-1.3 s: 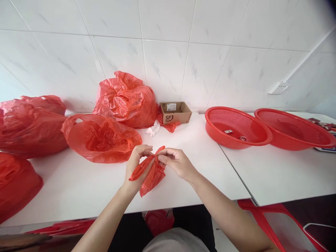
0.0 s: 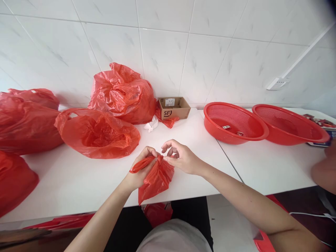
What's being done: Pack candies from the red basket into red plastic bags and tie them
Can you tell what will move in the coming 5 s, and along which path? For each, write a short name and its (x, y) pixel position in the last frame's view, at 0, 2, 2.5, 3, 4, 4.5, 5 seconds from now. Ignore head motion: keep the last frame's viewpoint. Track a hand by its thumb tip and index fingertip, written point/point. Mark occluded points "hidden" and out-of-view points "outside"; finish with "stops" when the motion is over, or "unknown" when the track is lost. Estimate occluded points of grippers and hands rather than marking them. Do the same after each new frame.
small red plastic bag: hidden hidden hidden (92, 133) (13, 153) (40, 163) (169, 154)
large open red plastic bag: (98, 134) (98, 134) (101, 136) (95, 151) (113, 138) (92, 133) (92, 133)
right hand: (165, 159)/(164, 152) (174, 165)/(175, 171) (162, 176)/(161, 179) (120, 163)/(115, 152) (121, 158)/(121, 150) (124, 159)/(125, 145) (202, 137)/(203, 136)

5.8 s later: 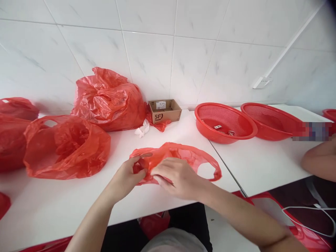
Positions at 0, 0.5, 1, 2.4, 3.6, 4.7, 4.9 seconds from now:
small red plastic bag: (176, 161) (161, 178) (161, 181) (161, 171) (169, 203) (163, 181) (162, 182)
red perforated plastic basket: (225, 122) (225, 122) (225, 122) (217, 130) (200, 133) stops
bunch of red wrapped candies: hidden hidden hidden (227, 141) (197, 126) (168, 171) (168, 171)
bunch of red wrapped candies: hidden hidden hidden hidden (194, 150) (190, 148) (201, 129)
left hand: (148, 169)/(151, 162) (130, 176)/(134, 180) (132, 168)/(135, 171) (138, 178)/(139, 167) (131, 195)/(131, 178) (139, 193)/(132, 175) (138, 195)/(130, 175)
right hand: (162, 171)/(153, 170) (182, 177)/(174, 178) (188, 188)/(181, 193) (193, 142)/(191, 133) (196, 133)/(194, 131) (193, 152)/(189, 148) (199, 138)/(198, 133)

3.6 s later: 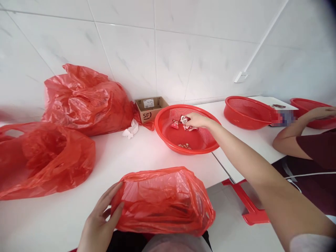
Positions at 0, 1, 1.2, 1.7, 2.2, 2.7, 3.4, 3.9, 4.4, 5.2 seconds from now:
small red plastic bag: (163, 202) (155, 181) (154, 182) (155, 183) (152, 177) (150, 178) (150, 176) (150, 177) (139, 183) (141, 186)
bunch of red wrapped candies: (185, 122) (159, 170) stops
bunch of red wrapped candies: (184, 146) (180, 144) (189, 125) (185, 126) (149, 176) stops
red wrapped candy: (175, 125) (175, 125) (175, 125) (175, 125) (174, 126) (174, 128) (167, 135) (168, 122) (126, 187) (126, 187)
left hand: (122, 201)/(120, 183) (130, 198)/(121, 180) (129, 200)/(119, 180) (129, 197)/(118, 178) (130, 192)/(118, 173) (127, 195)/(115, 176) (129, 191)/(117, 173) (117, 192)/(104, 178) (110, 200)/(100, 184) (106, 208)/(108, 205)
right hand: (185, 129)/(182, 128) (183, 148)/(180, 145) (188, 134)/(187, 129) (183, 129)/(178, 124) (159, 137)/(155, 130) (174, 134)/(173, 129) (173, 136)/(165, 133) (165, 129)/(162, 128) (167, 162)/(162, 155) (170, 166)/(168, 162)

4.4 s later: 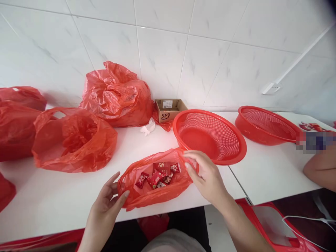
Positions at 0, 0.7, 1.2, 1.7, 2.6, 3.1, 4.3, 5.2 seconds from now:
small red plastic bag: (156, 180) (156, 183) (146, 179) (141, 179) (148, 167) (152, 175) (145, 179) (158, 183)
left hand: (128, 189)/(120, 173) (124, 196)/(124, 193) (67, 121)/(70, 127) (144, 116)/(145, 124) (138, 138)/(146, 132) (141, 143)/(149, 138) (126, 155)/(134, 153) (161, 171)/(160, 164)
right hand: (187, 165)/(181, 157) (188, 170)/(185, 165) (215, 114)/(212, 102) (140, 118)/(133, 111) (150, 136)/(142, 128) (145, 151)/(139, 141) (139, 157)/(149, 149) (141, 136)/(142, 150)

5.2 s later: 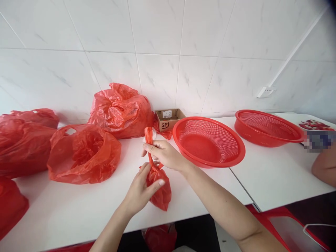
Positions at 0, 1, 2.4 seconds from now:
small red plastic bag: (159, 188) (151, 186) (143, 193)
left hand: (162, 177)/(161, 171) (146, 156)/(146, 170) (141, 170)/(142, 168)
right hand: (142, 145)/(143, 157) (145, 151)/(142, 137) (147, 174)/(146, 176)

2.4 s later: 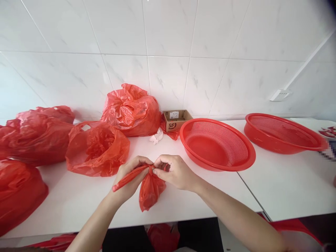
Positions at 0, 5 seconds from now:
large open red plastic bag: (97, 148) (102, 158)
right hand: (155, 171)/(154, 173) (103, 182)/(107, 163)

